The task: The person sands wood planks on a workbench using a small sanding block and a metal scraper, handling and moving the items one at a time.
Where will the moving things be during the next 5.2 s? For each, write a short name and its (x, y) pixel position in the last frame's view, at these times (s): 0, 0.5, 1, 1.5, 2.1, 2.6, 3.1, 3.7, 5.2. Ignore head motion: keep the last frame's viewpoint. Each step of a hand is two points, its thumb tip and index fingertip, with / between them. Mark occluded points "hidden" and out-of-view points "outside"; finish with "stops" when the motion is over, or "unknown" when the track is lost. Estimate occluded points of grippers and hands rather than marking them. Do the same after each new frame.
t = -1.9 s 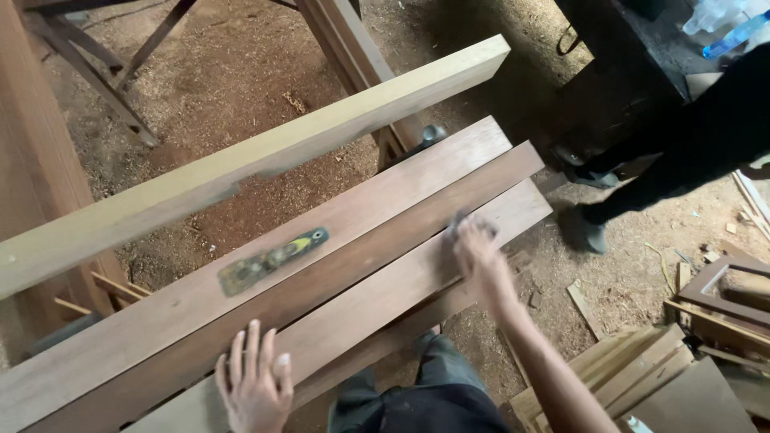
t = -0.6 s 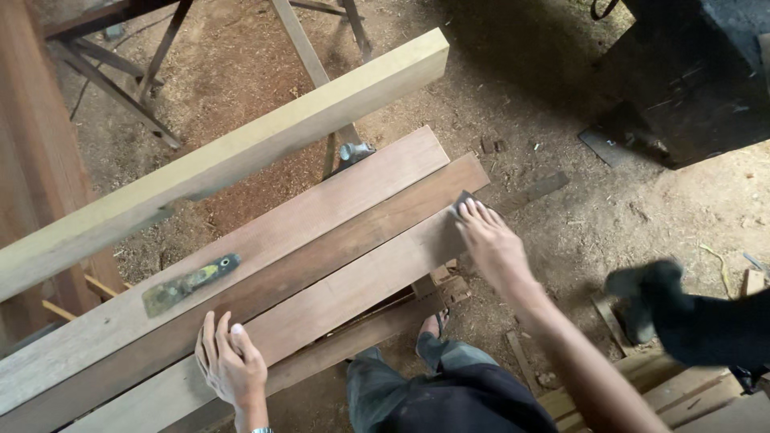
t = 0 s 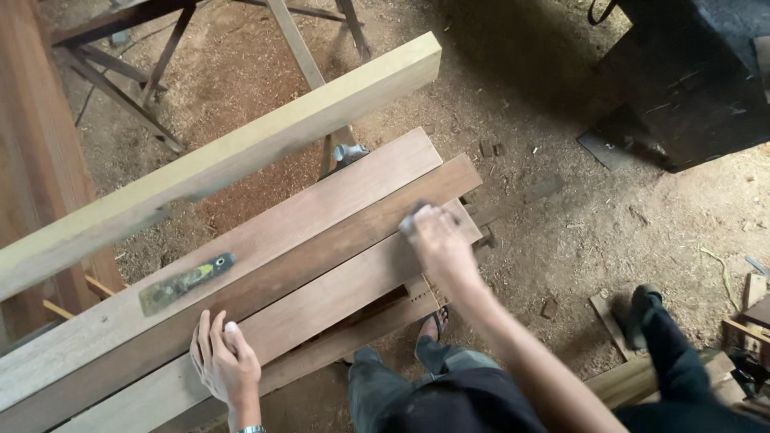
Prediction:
dark sandpaper sanding block: (421, 219) (423, 229) (432, 240) (443, 241) (461, 212) (451, 213) (427, 227) (418, 248) (450, 241)
right hand: (425, 233)/(429, 212) (417, 250)/(420, 226) (439, 255)/(420, 239) (447, 261)/(432, 245) (455, 231)/(442, 215) (448, 233)/(447, 214) (439, 247)/(426, 223) (433, 264)/(414, 240) (455, 257)/(442, 236)

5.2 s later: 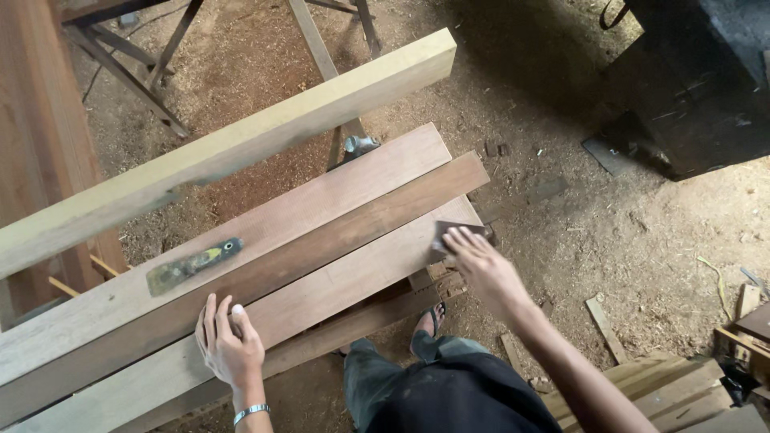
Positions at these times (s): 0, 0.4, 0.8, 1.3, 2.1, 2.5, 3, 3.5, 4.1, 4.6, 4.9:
dark sandpaper sanding block: (458, 238) (436, 230) (439, 229) (438, 239) (470, 219) (475, 212) (474, 213) (472, 213) (449, 240) (451, 234) (453, 230)
left hand: (235, 309)/(229, 299) (237, 308)/(230, 298) (238, 310)/(229, 301) (238, 310)/(228, 300) (237, 313)/(228, 304) (236, 313)/(228, 303) (235, 308)/(226, 299) (236, 305)/(223, 297) (290, 302)/(274, 281) (417, 285)/(393, 226) (422, 280)/(395, 226)
right hand: (462, 254)/(451, 233) (443, 249)/(433, 229) (451, 249)/(438, 230) (442, 251)/(436, 232) (469, 241)/(470, 222) (471, 231)/(471, 217) (474, 232)/(471, 217) (473, 234)/(471, 217) (446, 258)/(448, 237) (456, 256)/(447, 236) (456, 253)/(449, 231)

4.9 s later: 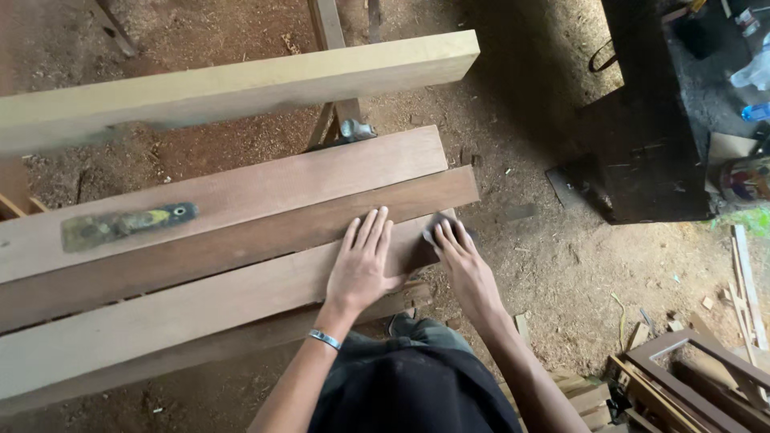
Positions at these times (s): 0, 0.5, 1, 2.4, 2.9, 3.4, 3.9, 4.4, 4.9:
dark sandpaper sanding block: (444, 232) (452, 237) (458, 243) (473, 225) (477, 224) (474, 219) (459, 211) (450, 207) (460, 201)
right hand: (443, 256)/(439, 233) (459, 256)/(448, 234) (456, 261)/(456, 239) (474, 236)/(471, 228) (482, 225)/(470, 232) (477, 220)/(475, 239) (458, 229)/(459, 208) (444, 224)/(446, 203) (458, 218)/(460, 200)

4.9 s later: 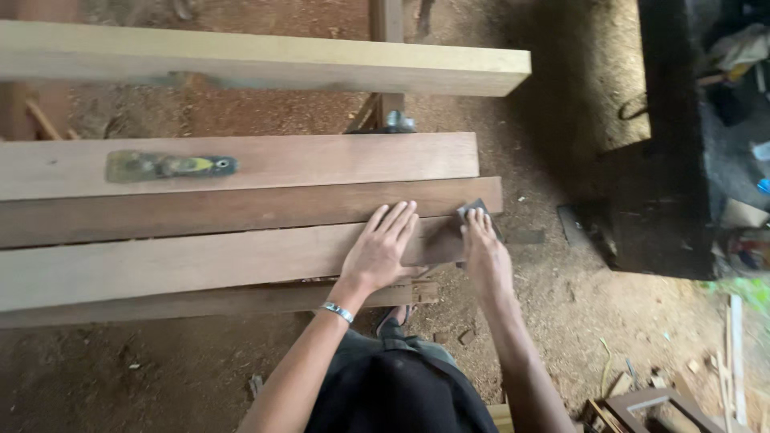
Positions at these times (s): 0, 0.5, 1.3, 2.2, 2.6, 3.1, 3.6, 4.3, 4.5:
dark sandpaper sanding block: (474, 215) (470, 222) (457, 240) (486, 218) (482, 213) (432, 209) (374, 213) (267, 237) (324, 251)
left hand: (425, 272)/(413, 210) (429, 276)/(416, 214) (443, 279)/(464, 242) (481, 247)/(500, 214) (481, 231)/(497, 207) (456, 229)/(457, 203) (395, 220)/(397, 202) (306, 244)/(290, 224) (347, 269)/(348, 244)
right hand: (469, 230)/(474, 215) (471, 246)/(468, 219) (455, 274)/(457, 240) (497, 225)/(480, 230) (500, 224)/(483, 229) (506, 227)/(485, 232) (508, 228)/(487, 234) (507, 242)/(515, 234) (496, 249)/(511, 235)

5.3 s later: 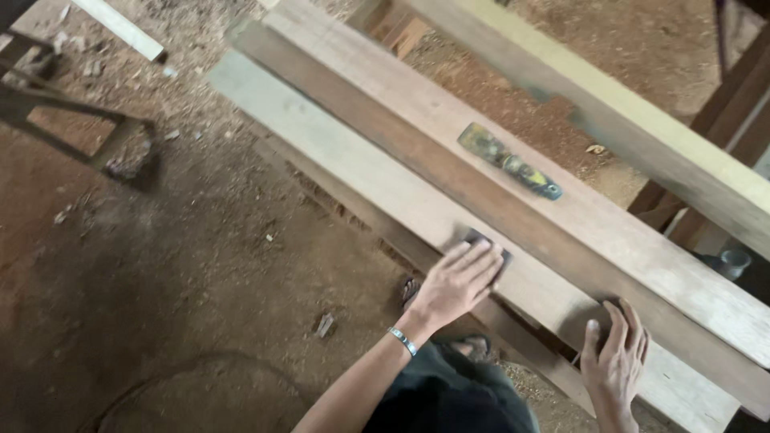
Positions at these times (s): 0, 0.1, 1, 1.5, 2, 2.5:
dark sandpaper sanding block: (485, 255) (478, 255) (425, 201) (521, 264) (488, 257) (353, 169)
left hand: (486, 273)/(492, 242) (472, 278)/(486, 249) (446, 221)/(445, 202) (518, 288)/(531, 266) (491, 280)/(504, 256) (376, 184)/(382, 169)
right hand: (593, 321)/(611, 303) (594, 319)/(613, 302) (603, 318)/(630, 295) (609, 321)/(641, 296) (610, 320)/(634, 299) (510, 260)/(530, 235)

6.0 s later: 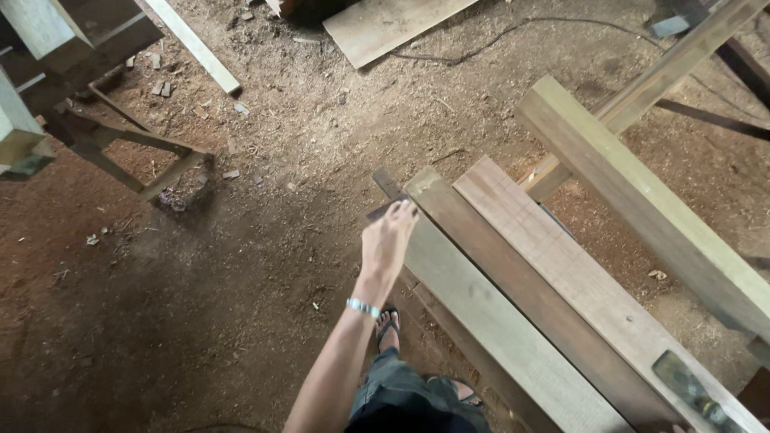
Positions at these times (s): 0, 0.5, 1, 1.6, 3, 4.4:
dark sandpaper sanding block: (390, 212) (393, 226) (384, 228) (404, 213) (392, 228) (414, 215)
left hand: (412, 220)/(410, 212) (406, 229)/(404, 220) (408, 235)/(405, 224) (426, 222)/(424, 209) (394, 235)/(396, 219) (437, 227)/(437, 215)

